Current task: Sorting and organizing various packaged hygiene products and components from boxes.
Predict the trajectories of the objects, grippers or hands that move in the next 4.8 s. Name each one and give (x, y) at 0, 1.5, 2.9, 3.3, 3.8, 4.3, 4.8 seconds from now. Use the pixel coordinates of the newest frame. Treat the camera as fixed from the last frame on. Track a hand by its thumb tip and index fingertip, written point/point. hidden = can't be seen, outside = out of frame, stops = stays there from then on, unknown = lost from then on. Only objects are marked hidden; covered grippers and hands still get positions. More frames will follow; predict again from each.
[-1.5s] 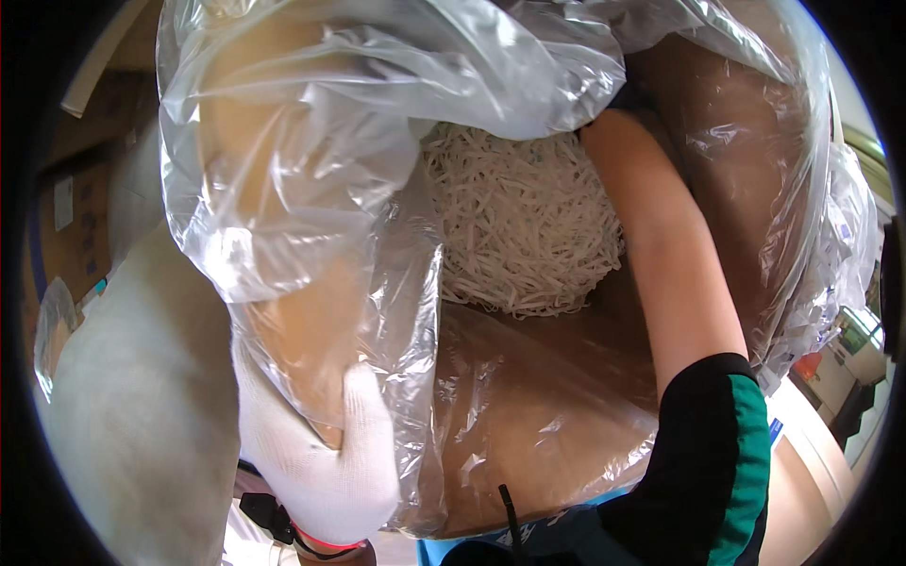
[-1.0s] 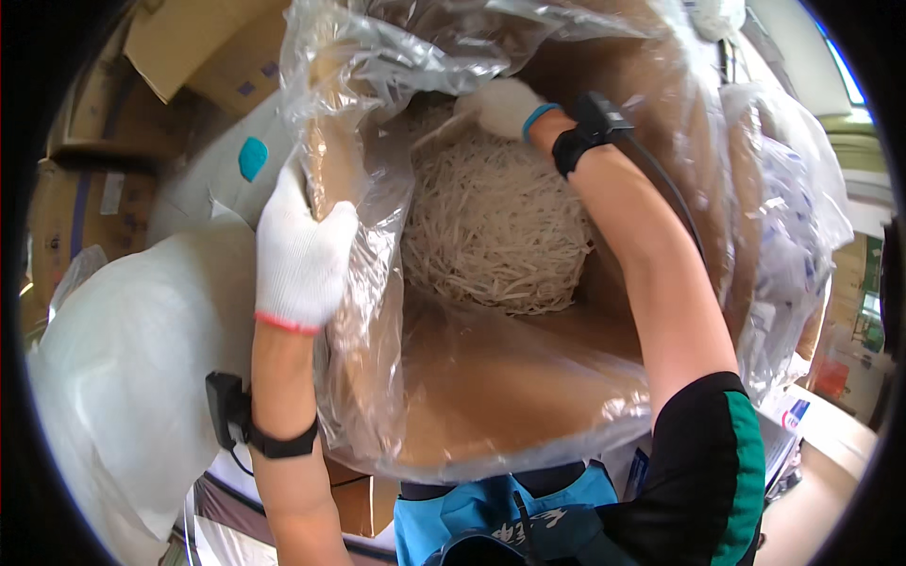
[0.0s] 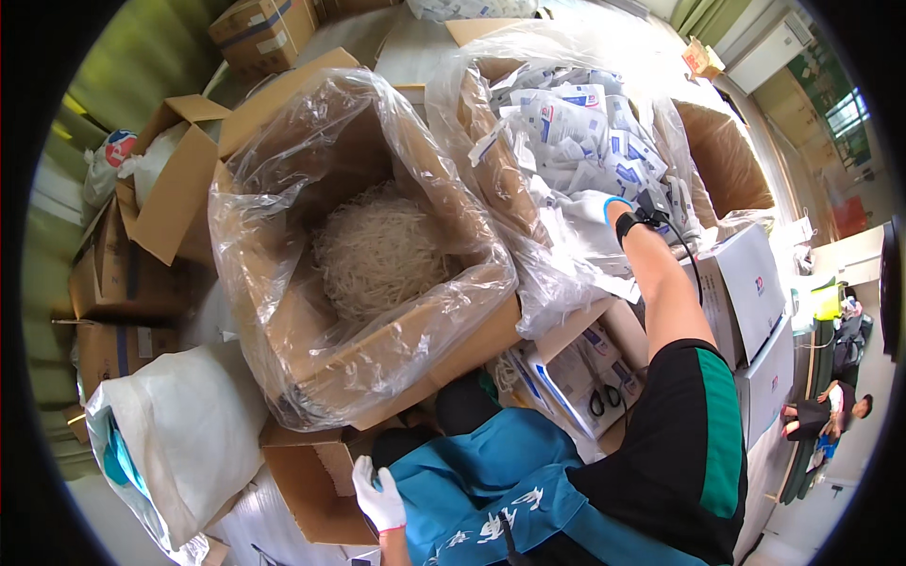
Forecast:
white and blue sealed packets with teal contents: (586, 362) (586, 362) (586, 362) (586, 362) (586, 362) (573, 343) (629, 375)
left hand: (381, 472)/(361, 458) (395, 445)/(365, 435) (394, 453)/(365, 440) (394, 443)/(366, 434) (385, 439)/(358, 431) stops
right hand: (559, 203)/(570, 205) (600, 273)/(585, 252) (572, 245)/(574, 249) (581, 237)/(583, 237) (599, 335)/(609, 329) (589, 314)/(586, 321) (653, 332)/(655, 323)

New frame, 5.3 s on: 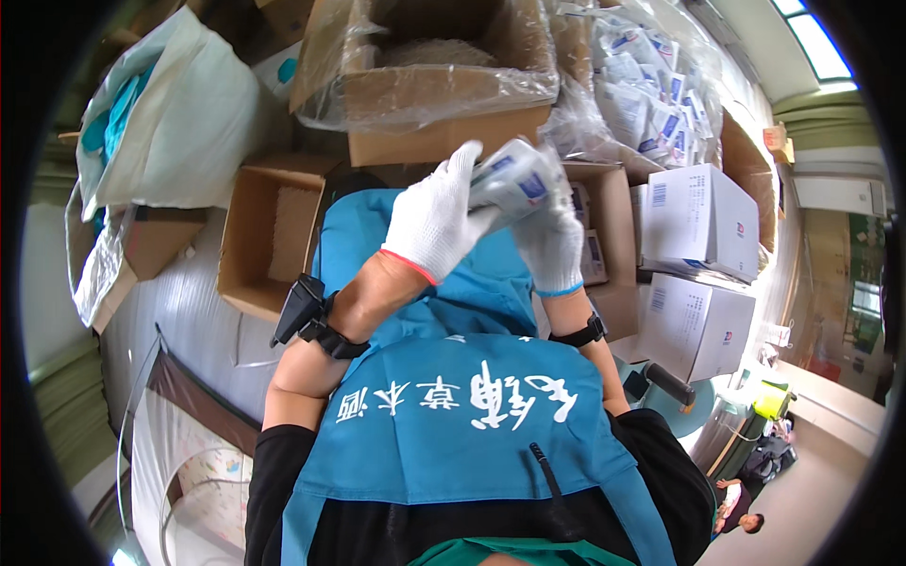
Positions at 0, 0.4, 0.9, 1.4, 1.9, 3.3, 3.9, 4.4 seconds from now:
white and blue sealed packets with teal contents: (510, 183) (434, 257) (445, 257) (457, 262) (460, 224) (419, 221) stops
left hand: (494, 217)/(477, 154) (421, 272)/(409, 249) (444, 265)/(420, 247) (451, 276)/(430, 254) (447, 255)/(461, 207) (432, 231)/(422, 163) (393, 236)/(391, 234) (397, 239)/(390, 234)
right hand: (548, 188)/(535, 157) (466, 244)/(470, 222) (478, 246)/(477, 232) (477, 257)/(477, 241) (511, 246)/(501, 238) (506, 205)/(498, 195) (587, 217)/(586, 211) (552, 225)/(554, 225)

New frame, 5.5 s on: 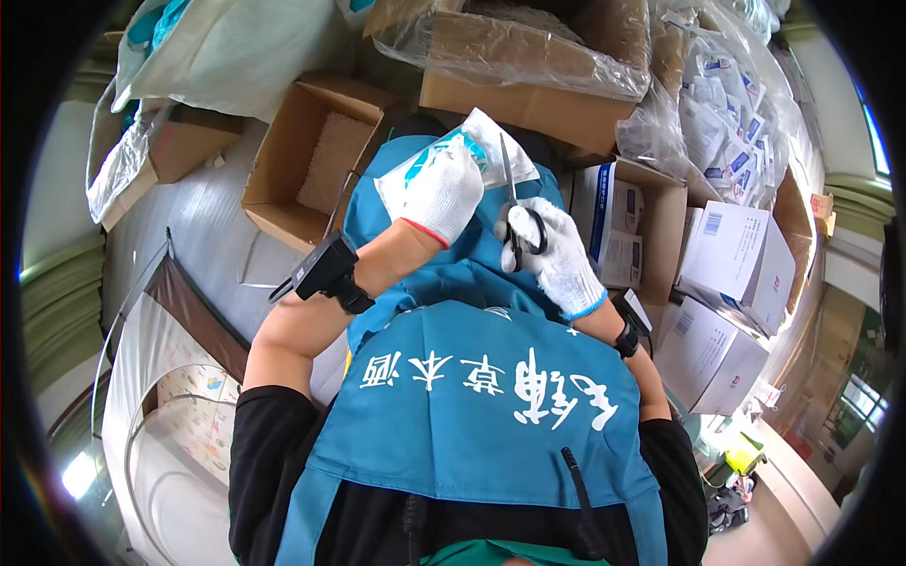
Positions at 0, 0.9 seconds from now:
white and blue sealed packets with teal contents: (464, 160) (471, 191)
black-handled scissors: (515, 209) (621, 242)
left hand: (458, 175)/(460, 161) (472, 189)/(468, 178)
right hand: (517, 213)/(505, 219) (620, 244)/(633, 235)

